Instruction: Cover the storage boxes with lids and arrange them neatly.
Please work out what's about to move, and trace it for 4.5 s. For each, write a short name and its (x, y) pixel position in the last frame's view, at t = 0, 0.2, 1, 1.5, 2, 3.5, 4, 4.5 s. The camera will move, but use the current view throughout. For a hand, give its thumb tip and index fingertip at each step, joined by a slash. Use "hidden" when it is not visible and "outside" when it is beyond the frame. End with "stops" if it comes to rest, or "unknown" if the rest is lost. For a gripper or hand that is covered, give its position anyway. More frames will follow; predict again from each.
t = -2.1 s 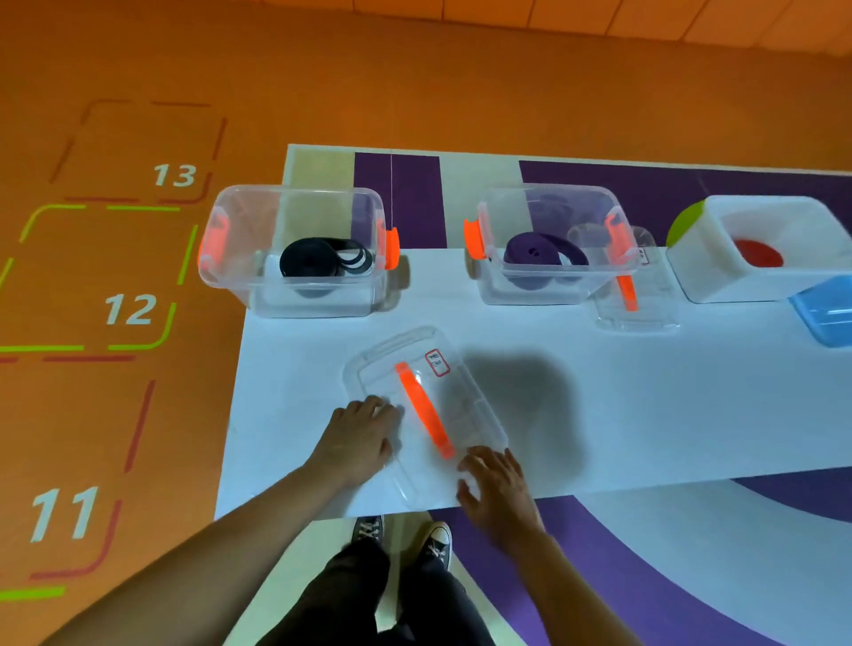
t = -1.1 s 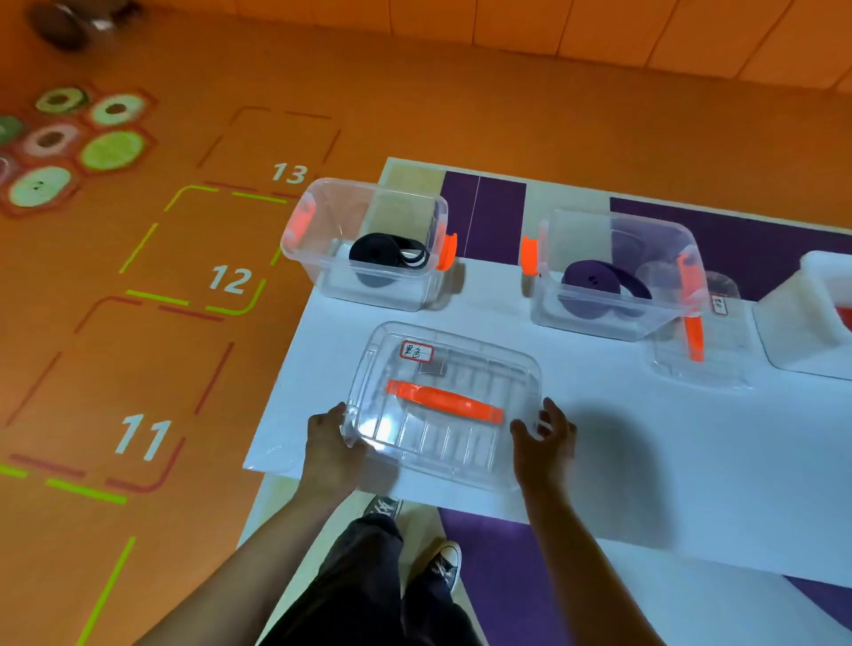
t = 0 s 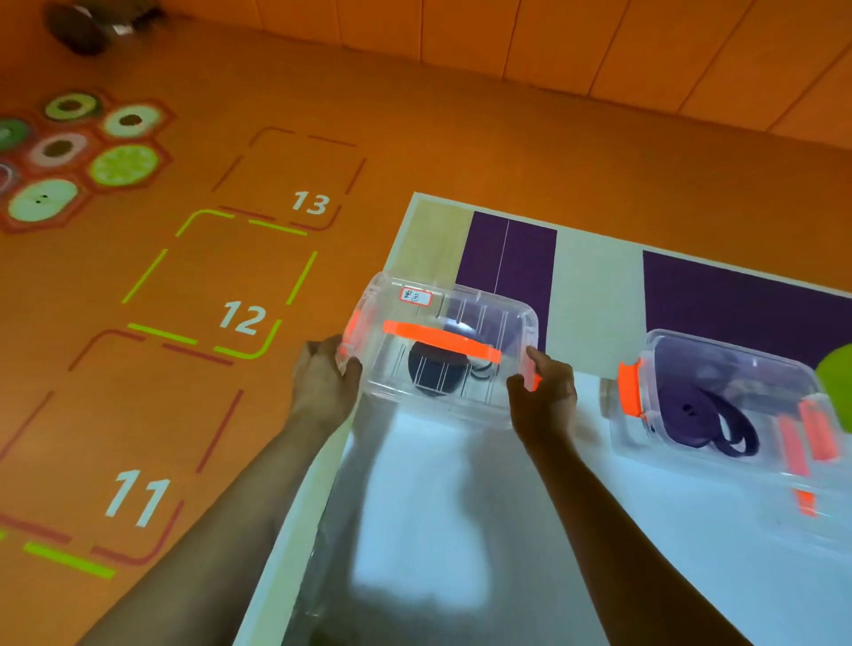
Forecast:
clear lid with orange handle: (801, 480) (801, 480) (801, 480) (801, 480) (801, 480) (799, 576) (777, 624) outside
left hand: (350, 362)/(342, 341) (354, 368)/(343, 348) (367, 345)/(356, 335) (417, 366)/(413, 333) (593, 478)/(590, 448) outside/(766, 625) outside (743, 620)/(730, 543)
right hand: (515, 380)/(521, 367) (518, 385)/(530, 355) (520, 369)/(534, 359) (542, 412)/(565, 370) (692, 509)/(707, 462) outside/(843, 637) outside/(847, 579) outside

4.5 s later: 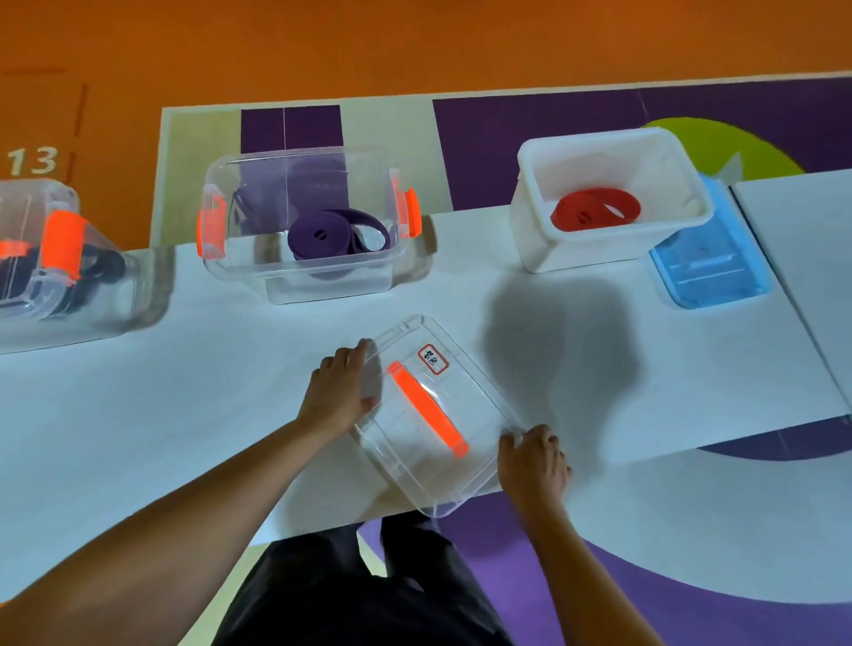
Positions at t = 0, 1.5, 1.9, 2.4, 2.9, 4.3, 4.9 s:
clear lid with orange handle: (429, 410) (314, 216) (318, 218) (311, 214) stops
blue lid with orange handle: (708, 250) (708, 250) (708, 250) (708, 250) (708, 250) (732, 234) (807, 256)
left hand: (376, 400)/(364, 342) (215, 250)/(202, 225) (230, 245)/(185, 231) (216, 249)/(202, 213) (267, 269)/(262, 241) (652, 357)/(639, 352) (682, 379)/(679, 365)
right hand: (511, 432)/(534, 437) (390, 202)/(396, 165) (383, 195)/(429, 188) (389, 194)/(402, 187) (405, 246)/(416, 208) (703, 321)/(702, 294) (807, 330)/(815, 317)

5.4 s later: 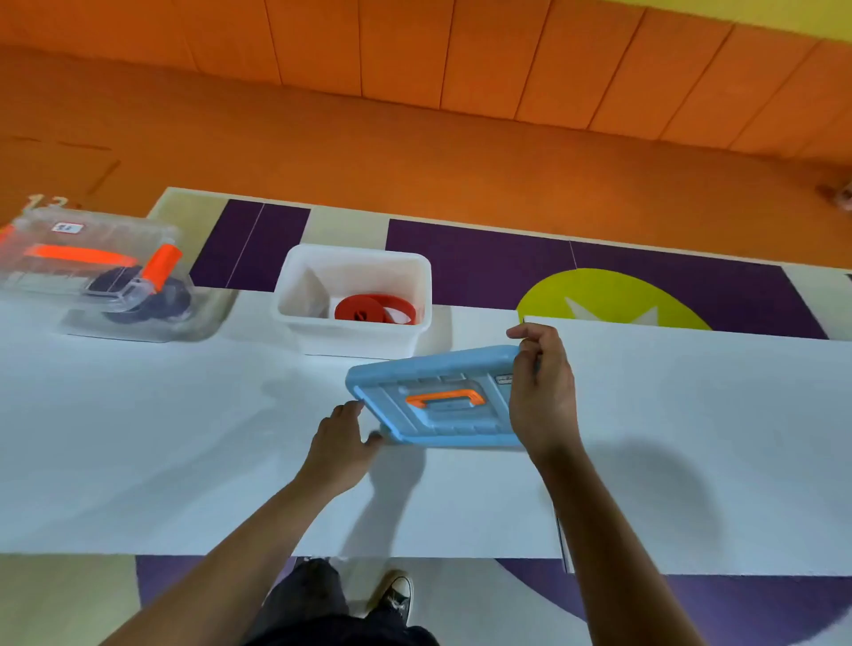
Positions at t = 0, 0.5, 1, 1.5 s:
blue lid with orange handle: (446, 398) (386, 375) (341, 315) (355, 276)
left hand: (375, 432)/(358, 400) (312, 392)/(295, 361) (254, 320)/(255, 309) (278, 296)/(277, 294)
right hand: (532, 350)/(513, 337) (475, 319)/(464, 307) (429, 283)/(431, 273) (430, 276)/(435, 255)

